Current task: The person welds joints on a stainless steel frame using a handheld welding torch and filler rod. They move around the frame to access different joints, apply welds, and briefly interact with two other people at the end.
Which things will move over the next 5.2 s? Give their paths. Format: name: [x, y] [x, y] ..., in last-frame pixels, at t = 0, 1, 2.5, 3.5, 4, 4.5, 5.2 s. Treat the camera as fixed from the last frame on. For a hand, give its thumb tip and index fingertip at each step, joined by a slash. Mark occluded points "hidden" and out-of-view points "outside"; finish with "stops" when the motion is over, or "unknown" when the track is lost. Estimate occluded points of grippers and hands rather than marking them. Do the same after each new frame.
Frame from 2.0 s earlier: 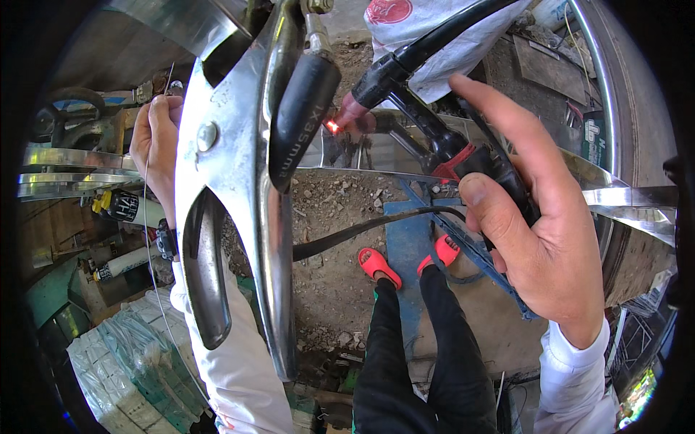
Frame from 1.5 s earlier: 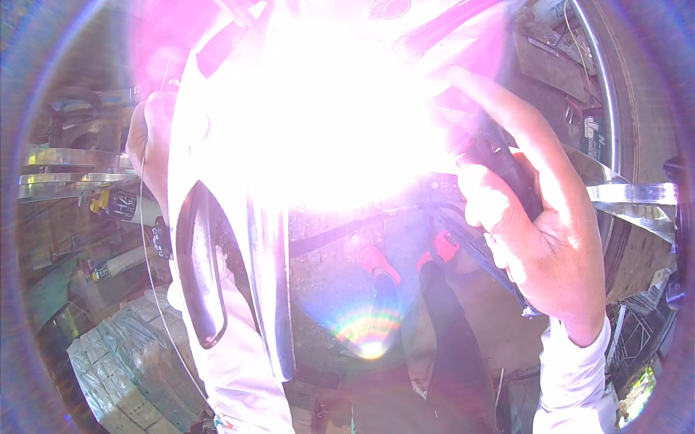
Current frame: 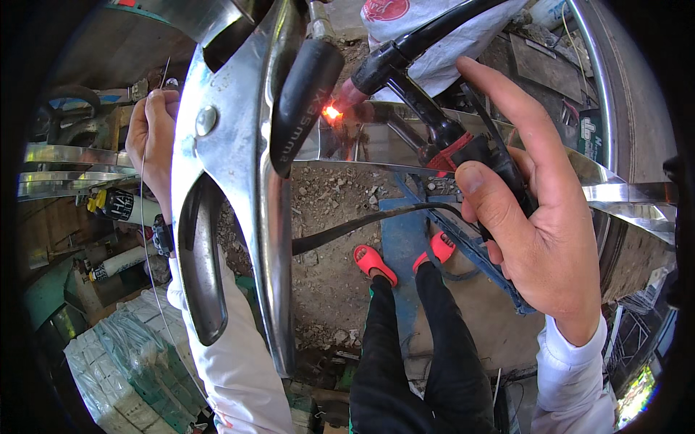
black TIG welding torch: [451, 141] [448, 141] [459, 135] [451, 132] [442, 145] [436, 154] [441, 144]
right hand: [463, 168]/[471, 74] [462, 168]/[467, 74] [469, 164]/[467, 72] [470, 161]/[473, 63] [453, 178]/[466, 78] [443, 197]/[456, 95] [447, 177]/[466, 85]

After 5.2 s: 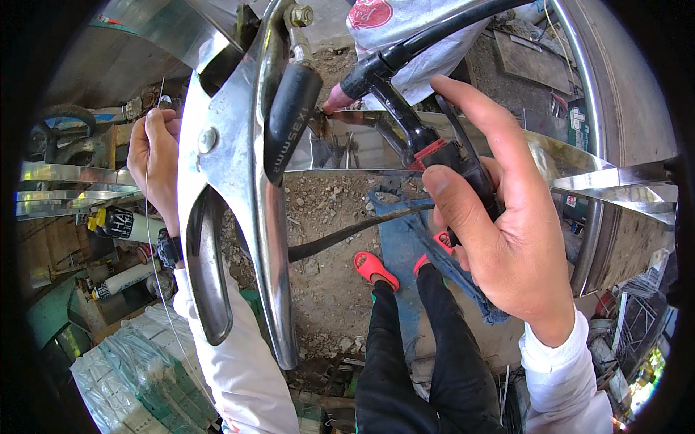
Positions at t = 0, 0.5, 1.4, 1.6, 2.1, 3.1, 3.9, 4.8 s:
black TIG welding torch: [426, 144] [427, 145] [441, 147] [427, 122] hidden hidden hidden hidden
thin metal filler rod: [149, 239] [152, 237] [153, 252] [147, 295] outside outside outside hidden
left hand: [155, 112]/[178, 113] [156, 111]/[179, 112] [153, 108]/[173, 109] [141, 154]/[171, 152] [299, 422]/[308, 414] [345, 417]/[355, 410] [325, 418]/[327, 413] [316, 379]/[319, 371]
right hand: [432, 175]/[446, 88] [427, 180]/[443, 91] [443, 179]/[456, 90] [448, 170]/[462, 103] [233, 295]/[228, 256] [238, 351]/[234, 314] outside/[559, 392] [522, 176]/[514, 157]

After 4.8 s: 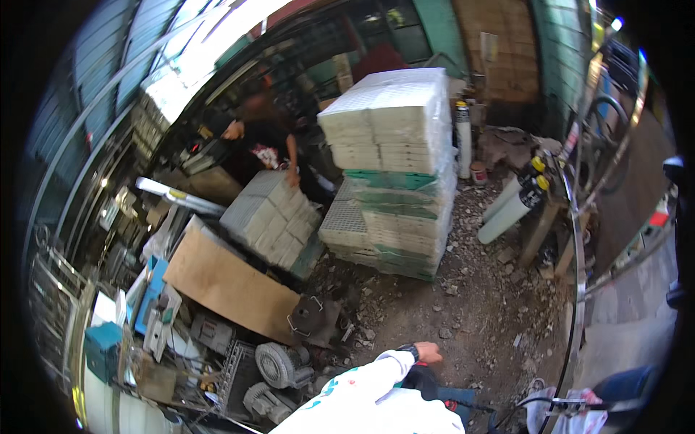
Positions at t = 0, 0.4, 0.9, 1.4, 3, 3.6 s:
left hand: [439, 360]/[433, 358] [368, 389]/[368, 392] [344, 327]/[348, 331] [341, 314]/[344, 318] [238, 127]/[225, 117] [241, 128]/[240, 123]
right hand: [550, 432]/[553, 430] [510, 359]/[508, 361] [471, 380]/[469, 387] [430, 235]/[432, 242] [274, 109]/[270, 89] [276, 111]/[272, 107]

